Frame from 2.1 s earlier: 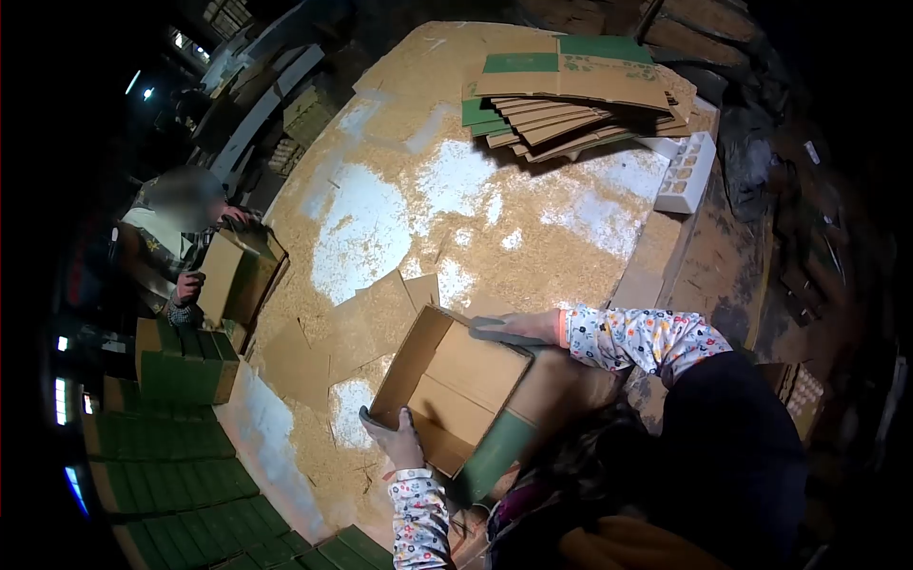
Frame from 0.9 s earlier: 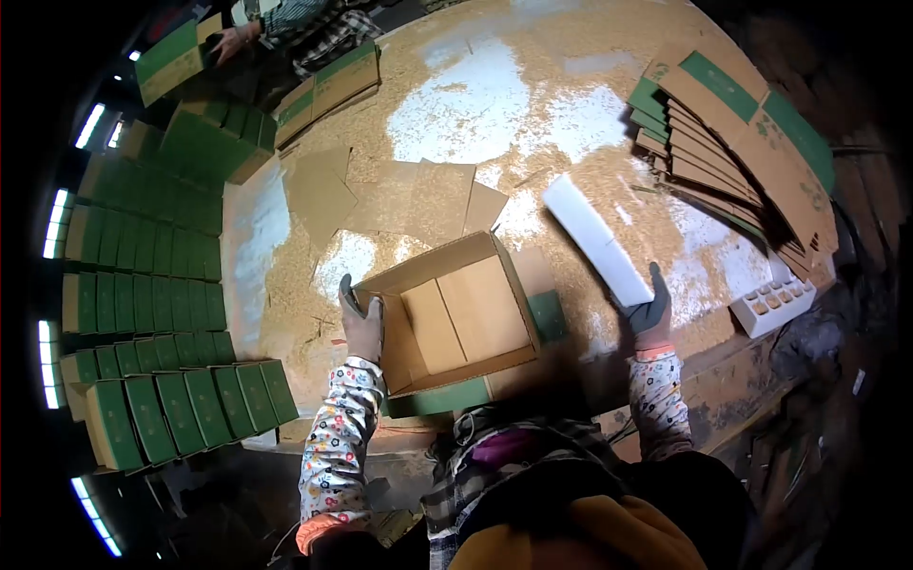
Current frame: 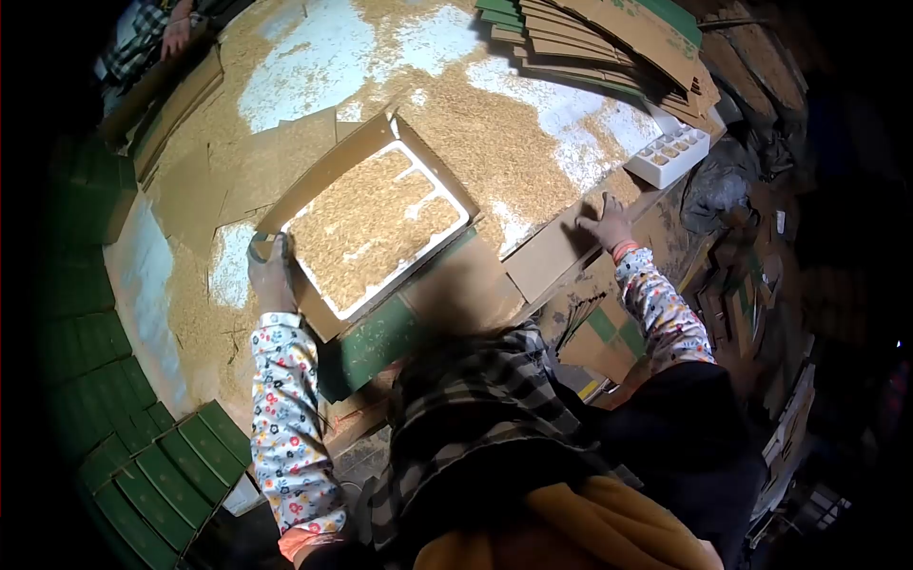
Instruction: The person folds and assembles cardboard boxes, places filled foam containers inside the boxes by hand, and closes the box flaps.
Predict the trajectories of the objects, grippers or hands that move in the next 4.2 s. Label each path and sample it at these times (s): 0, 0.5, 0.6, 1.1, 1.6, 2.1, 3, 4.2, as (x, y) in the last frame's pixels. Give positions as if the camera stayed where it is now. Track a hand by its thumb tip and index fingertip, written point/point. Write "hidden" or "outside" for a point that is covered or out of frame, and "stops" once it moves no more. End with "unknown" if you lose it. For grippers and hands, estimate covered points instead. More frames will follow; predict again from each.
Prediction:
green and brown cardboard box: (368, 225) (365, 225) (365, 224) (365, 226) (336, 249) (355, 228) (327, 311) hidden
cardboard cover sheet: (568, 239) (548, 255) (540, 273) (525, 273) (400, 195) (357, 237) (289, 319) hidden
left hand: (281, 236)/(268, 230) (276, 243)/(266, 237) (277, 243)/(266, 237) (275, 244)/(266, 240) (274, 230)/(252, 231) (324, 258)/(307, 230) (265, 415)/(272, 400) unknown
right hand: (577, 218)/(602, 188) (537, 254)/(545, 240) (525, 261)/(537, 255) (510, 277)/(510, 276) (367, 270)/(368, 257) (394, 204)/(376, 179) (382, 292)/(369, 282) unknown

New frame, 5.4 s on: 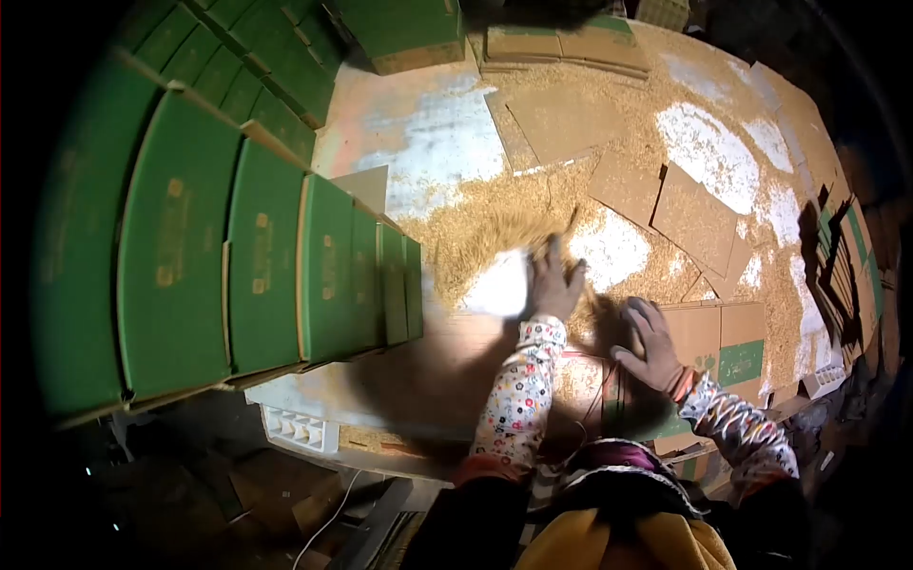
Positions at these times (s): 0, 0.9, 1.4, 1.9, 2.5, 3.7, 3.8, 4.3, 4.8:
grey cardboard sheet: (364, 188) (487, 138) (677, 182) stops
flattened green and brown carton: (692, 363) (685, 363) (705, 365) (702, 361) (769, 330) (769, 330) (769, 330) (769, 330) hidden
stack of flattened cartons: (839, 271) (839, 271) (839, 271) (839, 271) (839, 271) (840, 273) (842, 265) (849, 294) (821, 335)
green and brown cardboard box: hidden hidden hidden hidden hidden (834, 269) (835, 263) (852, 294) (836, 332)
left hand: (554, 268)/(519, 250) (532, 165)/(497, 162) (587, 296)/(561, 284) (652, 338)/(626, 342) (653, 437)/(641, 429) (838, 196)/(824, 184) (820, 185)/(806, 179) (836, 244)/(824, 242) (810, 333)/(783, 332)
right hand: (622, 348)/(635, 305) (668, 340)/(689, 308) (678, 346)/(694, 320) (759, 402)/(774, 384) (758, 414)/(757, 402) (863, 333)/(864, 328) (864, 326)/(859, 320) (863, 338)/(858, 332) (857, 337)/(853, 328)

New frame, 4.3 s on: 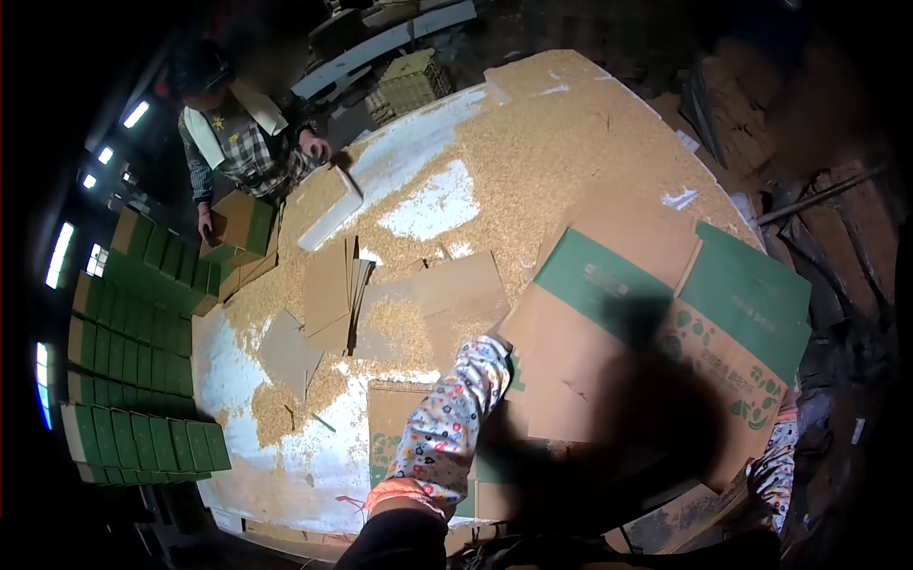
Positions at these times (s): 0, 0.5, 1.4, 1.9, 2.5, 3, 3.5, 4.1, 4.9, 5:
stack of flattened cartons: (649, 342) (481, 440) (474, 461) (499, 482) stops
green and brown cardboard box: (653, 339) (464, 479) (419, 565) outside outside outside (409, 516) (373, 473) (373, 520) (403, 565)
white foam container filled with husks: hidden (726, 388) (726, 388) (726, 388) (726, 388) (726, 388) (726, 388) (719, 384) (461, 495) (416, 526)
left hand: (532, 292)/(535, 292) (289, 488)/(313, 481) outside/(332, 558) (235, 544)/(251, 540) outside (292, 540)/(254, 505) (358, 556)/(343, 538) (293, 492)/(287, 448) (283, 486)/(281, 447) (304, 496)/(293, 455)
right hand: (740, 393)/(733, 379) (652, 439)/(653, 415) outside/(587, 563) outside (342, 566)/(390, 503) outside/(348, 567) (466, 549)/(499, 481) (727, 418)/(746, 417) (591, 543)/(568, 519) outside/(486, 560)

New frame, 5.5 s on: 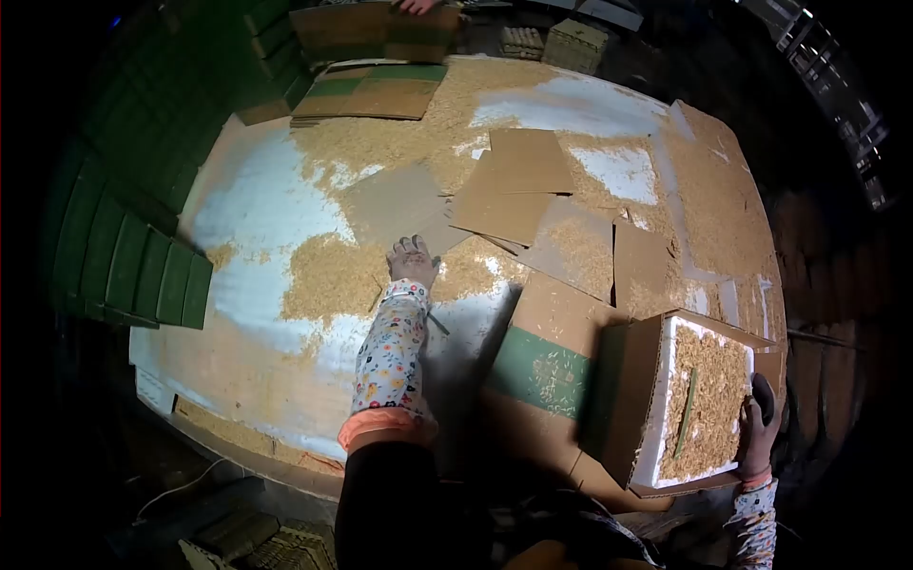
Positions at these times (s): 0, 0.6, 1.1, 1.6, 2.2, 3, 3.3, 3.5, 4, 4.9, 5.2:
grey cardboard sheet: (395, 208) (701, 338) (700, 398) (674, 386) (324, 400) stops
green and brown cardboard box: (678, 403) (736, 462) (735, 410) (679, 385) (341, 411) stops
white foam container filled with husks: (699, 403) (718, 447) hidden hidden hidden hidden hidden hidden hidden hidden hidden
green and brown cardboard box: hidden hidden hidden hidden (590, 426) (751, 426) (739, 450) (752, 453) (713, 458) (644, 426) (637, 435)
white foam container filled with husks: hidden hidden hidden hidden hidden hidden hidden hidden (833, 372) (833, 372) (821, 338)
left hand: (435, 261)/(415, 242) (753, 414)/(744, 395) (669, 438)/(696, 388) (617, 395)/(588, 370) (407, 516)/(398, 502) (663, 332)/(606, 354) (749, 495)/(700, 480) (723, 545)/(741, 480) (690, 438)/(661, 396) (652, 402)/(671, 363) (658, 393)/(671, 354)
right hand: (756, 400)/(759, 377) (809, 387)/(810, 360) (753, 413)/(755, 374) (730, 410)/(714, 392) (407, 463)/(418, 416) (829, 409)/(843, 391) (769, 387)/(798, 338) (762, 398)/(791, 342) (711, 500)/(739, 443) (744, 357)/(748, 360) (739, 335)/(735, 347)

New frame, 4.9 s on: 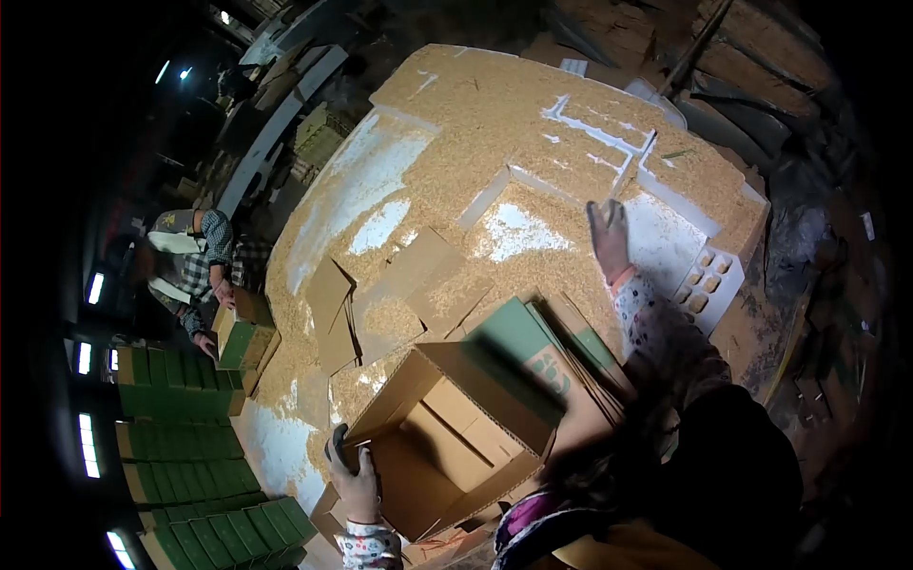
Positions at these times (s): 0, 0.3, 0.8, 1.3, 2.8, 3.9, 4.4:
green and brown cardboard box: (445, 439) (441, 451) (447, 417) (424, 402) (485, 434) (430, 471) (454, 424)
white foam container filled with husks: (571, 160) (568, 163) (476, 266) (454, 283) (503, 417) hidden hidden
cardboard cover sheet: hidden hidden hidden (333, 391) (360, 342) (439, 453) (480, 407)
left hand: (364, 453)/(342, 429) (368, 442)/(344, 420) (341, 430)/(345, 415) (341, 374)/(350, 364) (352, 381)/(342, 363) (457, 520)/(447, 489) (428, 461)/(401, 458)
right hand: (585, 216)/(606, 203) (589, 183)/(610, 187) (582, 289)/(556, 235) (503, 303)/(485, 280) (533, 413)/(524, 379) (470, 482)/(440, 427) (508, 373)/(500, 352)

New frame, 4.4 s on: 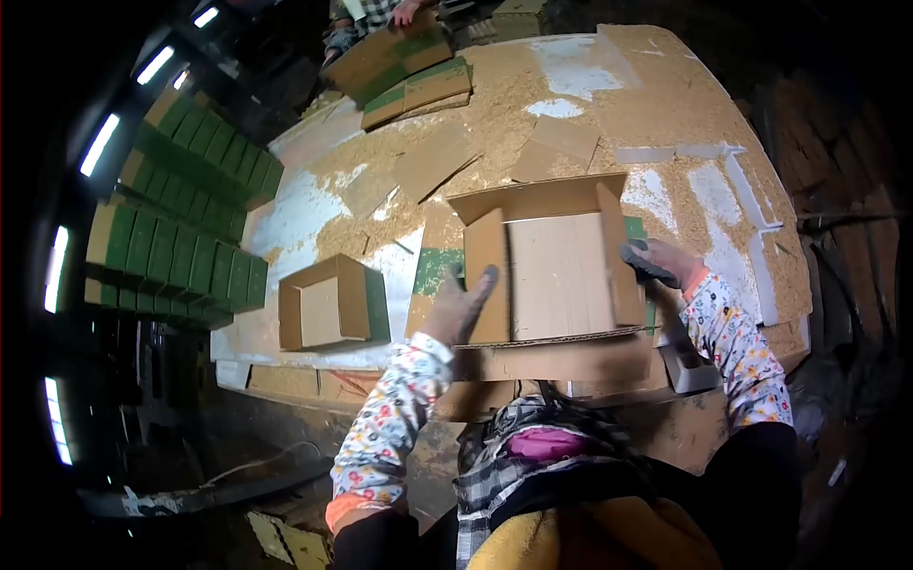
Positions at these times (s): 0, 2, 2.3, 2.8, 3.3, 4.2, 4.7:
green and brown cardboard box: (546, 264) (293, 301) stops
green and brown cardboard box: hidden (498, 247) (550, 266) (559, 263) (501, 295) (501, 285) (502, 283)
white foam container filled with husks: hidden hidden hidden hidden hidden (778, 285) (736, 256)
left hand: (490, 281)/(456, 267) (373, 209)/(364, 216) (483, 313)/(456, 284) (513, 330)/(509, 255) (455, 278)/(442, 245) (440, 223)/(421, 211) (423, 220)/(438, 215)
right hand: (620, 258)/(614, 245) (674, 199)/(683, 194) (617, 177)/(640, 154) (597, 214)/(622, 164) (618, 314)/(633, 257) (789, 319)/(788, 317) (751, 313)/(751, 297)

